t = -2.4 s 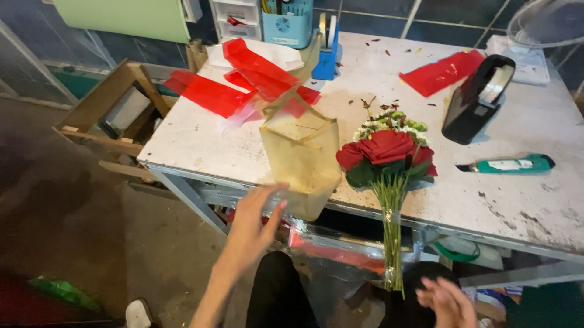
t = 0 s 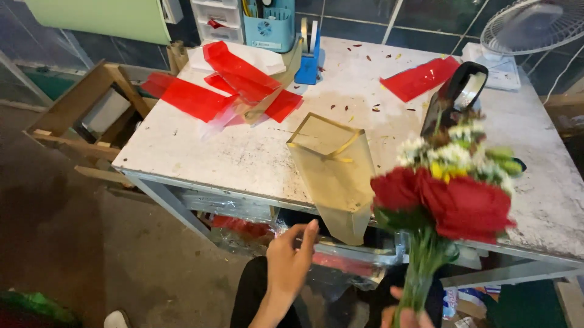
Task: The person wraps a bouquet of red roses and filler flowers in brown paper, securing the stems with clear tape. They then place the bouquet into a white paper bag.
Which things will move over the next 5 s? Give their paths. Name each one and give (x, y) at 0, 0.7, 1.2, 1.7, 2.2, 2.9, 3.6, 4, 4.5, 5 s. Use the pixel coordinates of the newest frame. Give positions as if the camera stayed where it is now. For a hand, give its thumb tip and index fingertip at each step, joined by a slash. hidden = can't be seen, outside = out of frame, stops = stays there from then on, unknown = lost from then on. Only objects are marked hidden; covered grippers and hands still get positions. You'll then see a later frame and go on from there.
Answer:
bouquet of red roses and filler flowers: (436, 223) (376, 151) (363, 152) (364, 154) (354, 153) (357, 154) (357, 156) (357, 158) (357, 152) (366, 151)
left hand: (313, 225)/(321, 239) (339, 219)/(345, 225) (342, 212)/(344, 238) (344, 208)/(352, 228) (341, 209)/(349, 221) (348, 210)/(354, 223) (346, 205)/(350, 237) (346, 204)/(330, 235) (347, 192)/(338, 223) (345, 188)/(332, 215)
right hand: (408, 308)/(395, 288) (376, 214)/(364, 221) (369, 210)/(375, 238) (367, 210)/(365, 233) (366, 212)/(360, 230) (365, 213)/(366, 229) (373, 224)/(379, 222) (368, 223)/(380, 220) (368, 210)/(379, 207) (374, 208)/(385, 204)

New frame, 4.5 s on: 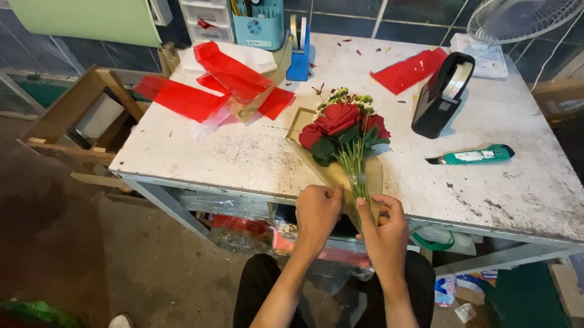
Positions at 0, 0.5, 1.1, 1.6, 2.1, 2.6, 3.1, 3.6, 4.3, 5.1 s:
bouquet of red roses and filler flowers: (347, 146) (354, 145) (351, 145) (371, 132) stops
brown wrapping paper sheet: (332, 171) (337, 170) (335, 165) (356, 153) (352, 152) (352, 152) (352, 154) (352, 156) (350, 158) (355, 155)
left hand: (340, 186)/(332, 216) (339, 182)/(326, 208) (341, 179)/(330, 162) (353, 164)/(346, 144) (346, 168)/(338, 179) (350, 175)/(346, 192) (371, 197)/(357, 203) (358, 185)/(341, 185) (361, 190)/(347, 189) (360, 183)/(360, 184)
right hand: (360, 202)/(371, 198) (366, 199)/(377, 196) (380, 186)/(376, 196) (396, 174)/(391, 182) (368, 171)/(379, 179) stops

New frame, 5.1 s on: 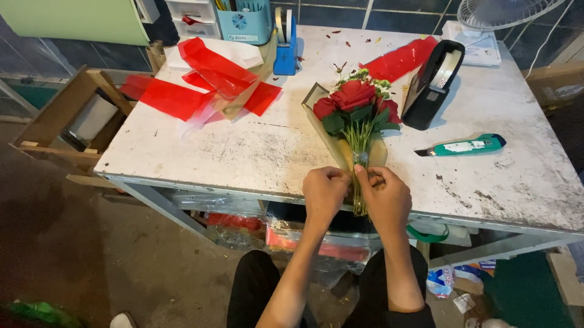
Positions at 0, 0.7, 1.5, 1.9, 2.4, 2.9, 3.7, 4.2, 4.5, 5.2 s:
left hand: (346, 177)/(347, 177) (340, 170)/(340, 170) (340, 170)/(339, 168) (347, 170)/(349, 171) (356, 181)/(352, 174) (364, 182)/(353, 174) stops
right hand: (355, 167)/(366, 174) (350, 165)/(366, 169) (352, 167)/(364, 168) (351, 167)/(365, 168) (357, 164)/(364, 167) (353, 162)/(364, 167) (389, 177)/(386, 180) (378, 172)/(382, 173) (374, 171)/(383, 168) (373, 180)/(371, 169)

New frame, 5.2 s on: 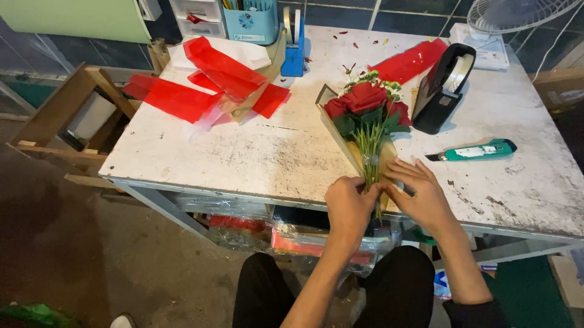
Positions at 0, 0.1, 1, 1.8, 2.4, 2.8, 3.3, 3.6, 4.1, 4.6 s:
right hand: (383, 186)/(381, 174) (382, 186)/(380, 176) (383, 184)/(387, 167) (381, 189)/(392, 161) (385, 169)/(390, 173) (385, 177)/(389, 176) (378, 171)/(388, 169) (388, 180)/(386, 175) stops

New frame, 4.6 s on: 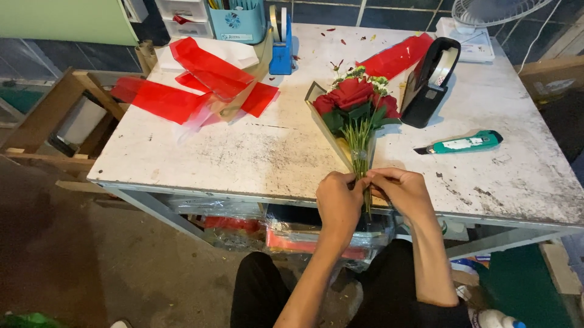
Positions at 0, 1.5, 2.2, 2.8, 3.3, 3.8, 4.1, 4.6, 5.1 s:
brown wrapping paper sheet: (341, 145) (338, 144) (339, 144) (338, 145) (339, 148) (328, 144) (323, 145) (324, 145) (321, 153)
left hand: (366, 183)/(353, 178) (356, 185)/(355, 184) (347, 187)/(352, 181) (351, 189)/(348, 169) (353, 178)/(333, 138) (358, 193)/(395, 158) (383, 181)/(391, 165) (382, 176)/(392, 165) (386, 180)/(396, 170)
right hand: (374, 174)/(372, 170) (354, 179)/(368, 178) (348, 174)/(363, 185) (356, 179)/(367, 184) (360, 184)/(381, 179) (382, 189)/(395, 178) (386, 188)/(404, 170) (391, 183)/(407, 179) (397, 190)/(411, 180)

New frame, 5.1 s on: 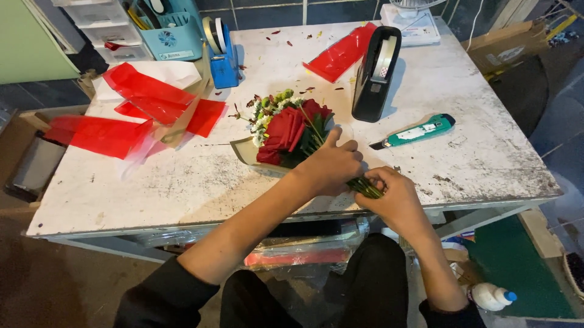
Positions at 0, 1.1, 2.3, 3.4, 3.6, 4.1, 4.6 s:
bouquet of red roses and filler flowers: (304, 141) (302, 150) (301, 137) (307, 130) (306, 128) (303, 130) (301, 131)
brown wrapping paper sheet: (273, 169) (271, 180) (268, 169) (276, 167) (274, 168) stops
green utility knife: (416, 132) (416, 132) (433, 107) (436, 100) stops
piece of clear tape: hidden hidden hidden (386, 101) (383, 149) (379, 175) (372, 178)
left hand: (344, 185)/(353, 174) (357, 176)/(363, 169) (346, 140)/(355, 144) (357, 125)/(361, 136) (353, 122)/(363, 130) (358, 130)/(361, 130) (361, 136)/(358, 130)
right hand: (353, 196)/(367, 182) (360, 193)/(366, 173) (415, 82)/(415, 83) (389, 94)/(389, 108) (389, 142)/(384, 147) (385, 171)/(384, 164) (376, 175)/(375, 170)

